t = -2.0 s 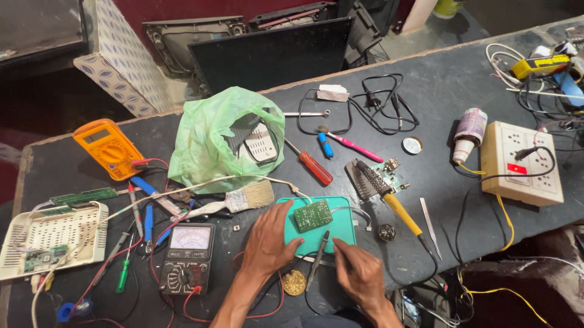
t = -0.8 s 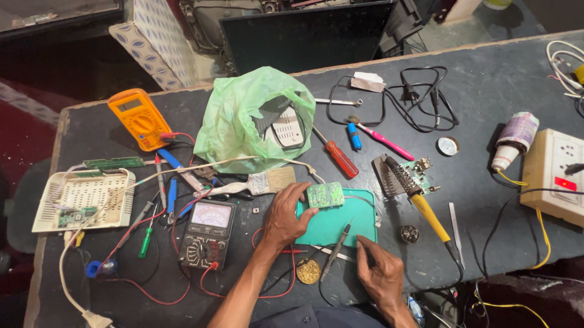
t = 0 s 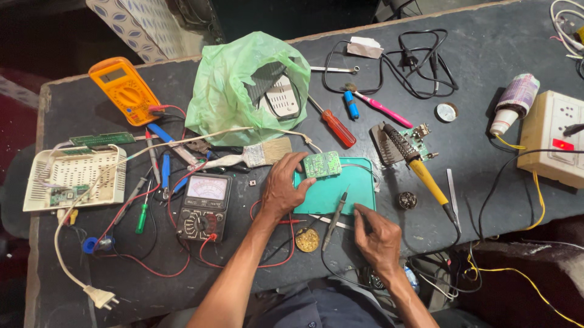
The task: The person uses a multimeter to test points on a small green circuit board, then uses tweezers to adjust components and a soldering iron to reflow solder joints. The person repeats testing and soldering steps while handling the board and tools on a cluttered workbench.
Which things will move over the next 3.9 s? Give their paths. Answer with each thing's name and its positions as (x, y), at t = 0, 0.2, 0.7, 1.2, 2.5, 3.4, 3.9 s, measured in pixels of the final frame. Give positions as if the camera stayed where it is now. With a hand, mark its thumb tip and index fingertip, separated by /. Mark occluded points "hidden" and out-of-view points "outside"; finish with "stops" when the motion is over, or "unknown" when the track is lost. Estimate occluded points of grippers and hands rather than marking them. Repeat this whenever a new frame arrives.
metal tweezers: (454, 200) (454, 200) (454, 200) (454, 200) (414, 202) (354, 183) (356, 183)
gray-black multimeter probe: (335, 219) (335, 219) (335, 222) (346, 223) stops
right hand: (356, 212)/(356, 204) (354, 217)/(352, 205) (351, 232)/(337, 212) (404, 229)/(403, 221) (422, 218)/(427, 212) (333, 174)/(331, 169) (334, 175)/(331, 170)

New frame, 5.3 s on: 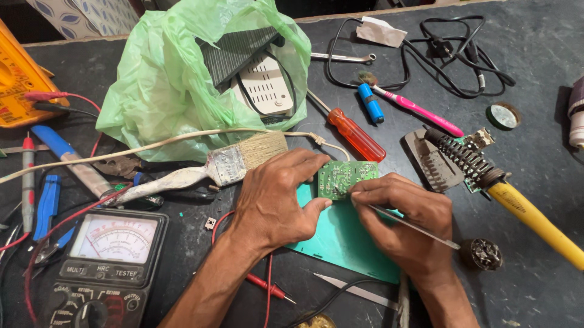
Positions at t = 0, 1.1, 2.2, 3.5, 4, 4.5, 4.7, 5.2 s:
metal tweezers: (409, 224) (414, 222) (417, 226) (418, 228) (417, 224) (407, 241) (409, 241) (419, 236)
right hand: (357, 201)/(360, 197) (359, 201)/(361, 196) (363, 205)/(364, 201) (366, 205)/(365, 199) (365, 204)/(364, 197) (356, 212)/(360, 208) (357, 211)/(360, 208) (364, 209)/(367, 207)

